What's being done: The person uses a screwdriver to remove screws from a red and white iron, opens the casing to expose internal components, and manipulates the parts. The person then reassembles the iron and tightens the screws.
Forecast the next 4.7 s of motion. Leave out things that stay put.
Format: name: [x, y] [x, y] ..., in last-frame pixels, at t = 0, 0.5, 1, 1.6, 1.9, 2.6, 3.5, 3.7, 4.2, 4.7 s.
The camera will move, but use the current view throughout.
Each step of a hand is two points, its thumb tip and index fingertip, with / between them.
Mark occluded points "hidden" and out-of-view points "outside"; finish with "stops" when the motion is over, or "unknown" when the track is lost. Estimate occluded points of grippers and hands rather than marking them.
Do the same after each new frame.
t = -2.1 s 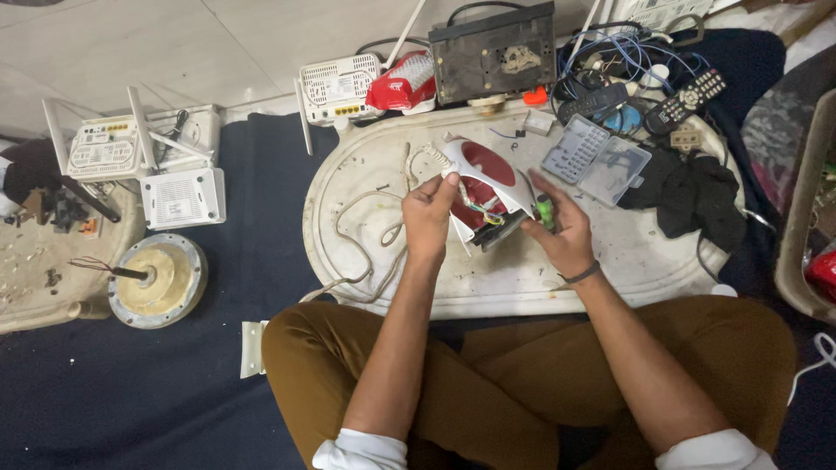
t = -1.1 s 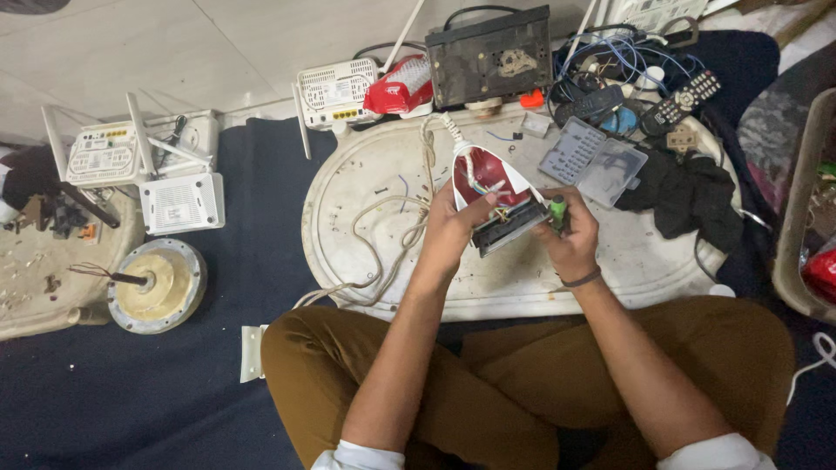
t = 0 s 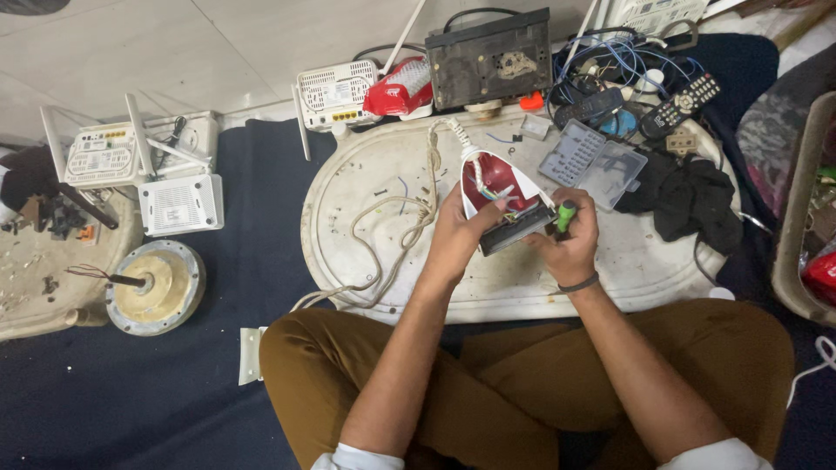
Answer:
dark iron soleplate base: [517, 228] [516, 231] [518, 229] [518, 230] [515, 232] [511, 231] [516, 244] [517, 243] [510, 249] [504, 251]
green-handled screwdriver: [564, 217] [552, 228] [548, 227] [561, 210] [556, 215] [550, 218] [535, 233] [536, 233] [521, 238] [509, 242]
left hand: [503, 203]/[501, 182] [496, 205]/[493, 193] [496, 198]/[493, 193] [491, 205]/[497, 200] [483, 212]/[494, 201] [482, 204]/[489, 205] [494, 206]/[503, 207] [504, 203]/[507, 207] [493, 201]/[497, 206] [493, 195]/[490, 207]
right hand: [523, 241]/[558, 201] [523, 242]/[544, 192] [514, 233]/[535, 186] [515, 216]/[535, 190] [512, 217]/[532, 190] [508, 220]/[532, 188] [518, 216]/[526, 204] [522, 214]/[527, 204] [515, 224]/[510, 204] [519, 242]/[502, 204]

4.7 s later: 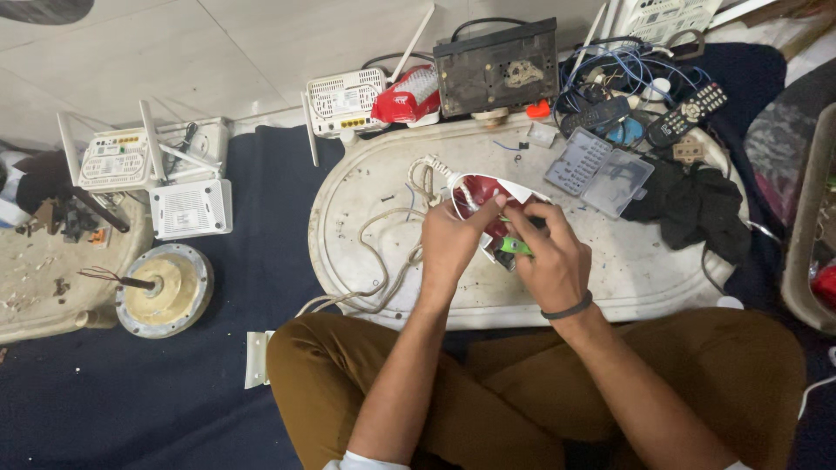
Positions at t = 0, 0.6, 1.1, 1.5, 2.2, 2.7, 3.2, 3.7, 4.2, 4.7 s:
right hand: [525, 246]/[508, 207] [520, 244]/[506, 200] [526, 246]/[507, 208] [528, 244]/[508, 215] [520, 239]/[511, 210] [526, 234]/[508, 202] [506, 241]/[502, 211] [502, 254]/[497, 213] [501, 256]/[494, 217] [513, 250]/[499, 220]

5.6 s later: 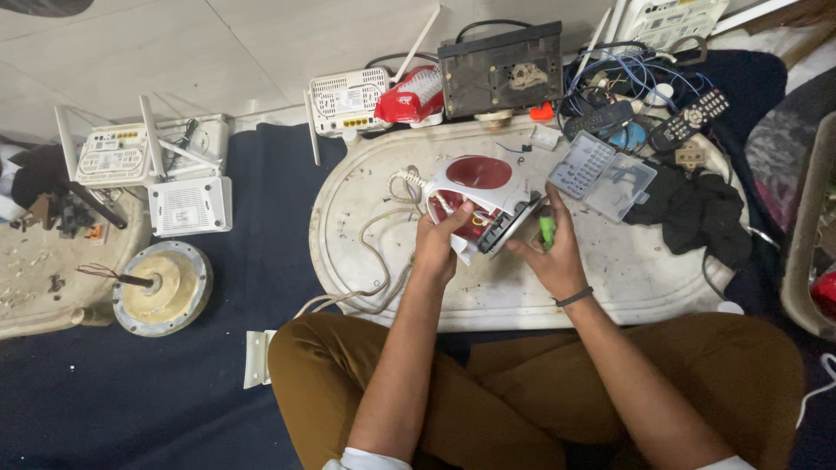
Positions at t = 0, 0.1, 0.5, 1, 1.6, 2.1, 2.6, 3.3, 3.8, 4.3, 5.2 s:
red and white iron housing: [479, 198] [484, 198] [477, 193] [497, 211] [487, 209] [490, 208] [477, 211] [456, 203] [459, 204] [470, 209] [468, 209]
dark iron soleplate base: [509, 226] [513, 225] [514, 217] [534, 242] [524, 240] [525, 238] [534, 229] [519, 220] [523, 219] [538, 214] [537, 217]
green-handled screwdriver: [546, 230] [546, 225] [559, 223] [579, 220] [569, 226] [551, 235] [545, 237] [553, 228] [554, 228] [559, 227] [561, 226]
left hand: [469, 207]/[470, 197] [468, 208]/[469, 196] [439, 210]/[448, 190] [439, 227]/[454, 199] [402, 214]/[406, 197] [466, 213]/[429, 176] [521, 235]/[496, 178] [493, 216]/[455, 166] [498, 219]/[460, 167] [514, 228]/[481, 175] [513, 226]/[474, 174]
right hand: [507, 246]/[552, 185] [509, 247]/[555, 188] [558, 211]/[568, 184] [567, 207]/[565, 192] [526, 232]/[571, 184] [508, 241]/[556, 187] [511, 242]/[545, 186] [516, 236]/[545, 191] [521, 232]/[543, 190] [528, 229]/[550, 188] [529, 229]/[548, 193]

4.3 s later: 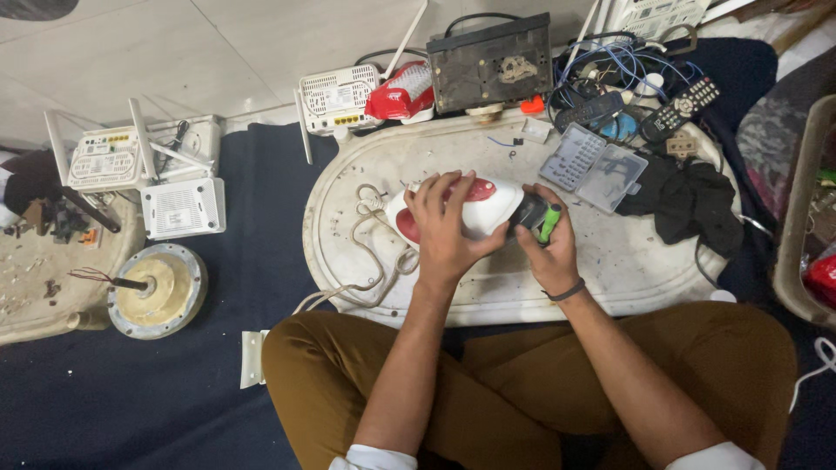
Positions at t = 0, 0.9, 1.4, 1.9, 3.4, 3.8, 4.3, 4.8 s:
red and white iron housing: [460, 210] [459, 210] [457, 209] [416, 194] [432, 202] [426, 203] [428, 203] [433, 203]
dark iron soleplate base: [528, 214] [528, 217] [514, 230] [495, 236] [512, 265] stops
green-handled screwdriver: [549, 226] [550, 226] [555, 220] [548, 224] [471, 216] [463, 207] [502, 225] [444, 236]
left hand: [504, 228]/[470, 176] [503, 226]/[463, 176] [495, 223]/[453, 176] [422, 198]/[377, 162] [429, 214]/[399, 167] [419, 208]/[394, 166] [411, 204]/[385, 164] [424, 207]/[395, 167]
right hand: [518, 229]/[539, 189] [519, 229]/[537, 193] [526, 222]/[536, 208] [521, 234]/[547, 222] [449, 210]/[458, 202] [442, 202]/[444, 194] [482, 209]/[460, 200] [444, 229]/[429, 196]

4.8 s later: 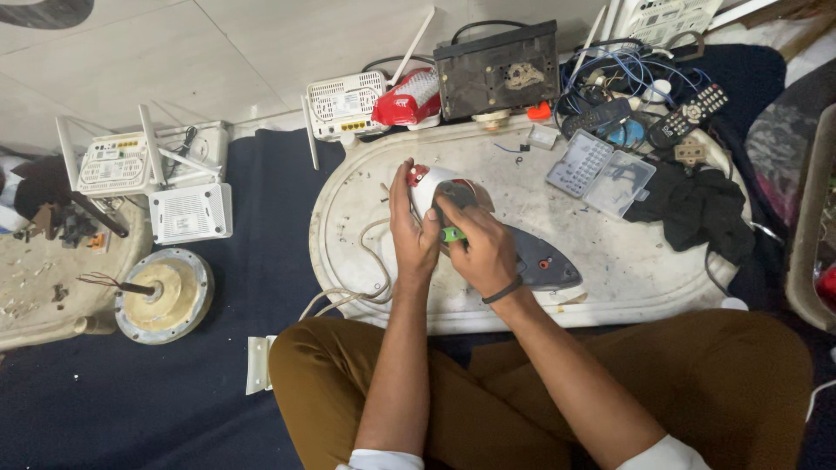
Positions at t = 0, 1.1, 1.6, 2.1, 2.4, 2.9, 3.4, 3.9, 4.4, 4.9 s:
red and white iron housing: [443, 201] [474, 205] [481, 213] [486, 226] [467, 227] [453, 213] [439, 206] [457, 222] [464, 217] [476, 208]
green-handled screwdriver: [453, 235] [508, 235] [529, 241] [544, 244] [502, 242] [372, 220] [459, 218] [516, 237] [515, 207] [519, 180]
left hand: [434, 206]/[404, 164] [460, 209]/[447, 184] [475, 208]/[462, 169] [500, 214]/[492, 188] [447, 203]/[443, 185] [388, 208]/[401, 197] [363, 217]/[380, 195] [400, 225]/[417, 207] [416, 226]/[439, 205] [431, 229]/[445, 211]
right hand: [454, 228]/[439, 194] [475, 233]/[497, 203] [502, 230]/[509, 215] [518, 240]/[515, 224] [480, 234]/[477, 213] [387, 224]/[388, 208] [440, 230]/[445, 189] [479, 267]/[530, 192] [471, 235]/[513, 155] [473, 212]/[517, 142]

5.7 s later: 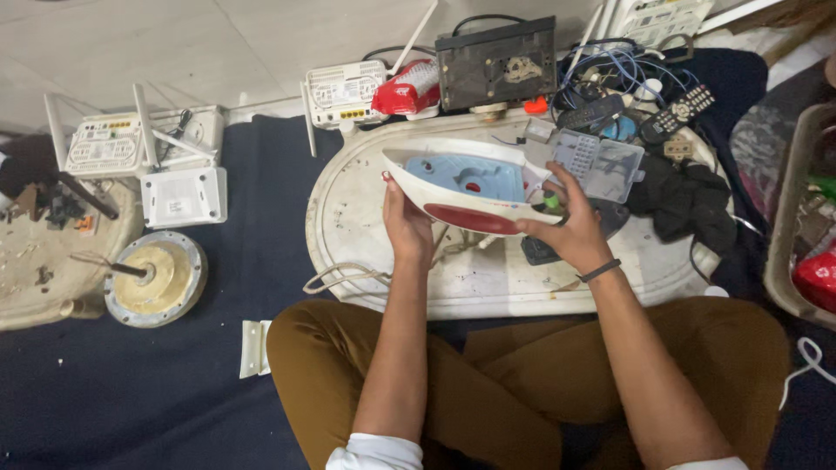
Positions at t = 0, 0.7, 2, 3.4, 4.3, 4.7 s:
red and white iron housing: [470, 187] [496, 205] [485, 217] [456, 233] stops
dark iron soleplate base: [575, 231] [575, 231] [575, 231] [528, 250] [521, 258] [523, 256]
green-handled screwdriver: [551, 202] [581, 212] [524, 260] [562, 221] [539, 234] [550, 225]
left hand: [387, 185]/[403, 165] [475, 208]/[464, 182] [441, 207]/[444, 186] [389, 206]/[403, 185] [394, 204]/[410, 189] [387, 203]/[404, 187]
right hand: [518, 227]/[550, 166] [559, 220]/[551, 205] [494, 270]/[494, 231] [540, 219]/[532, 207] [515, 240]/[509, 228] [528, 226]/[523, 217]

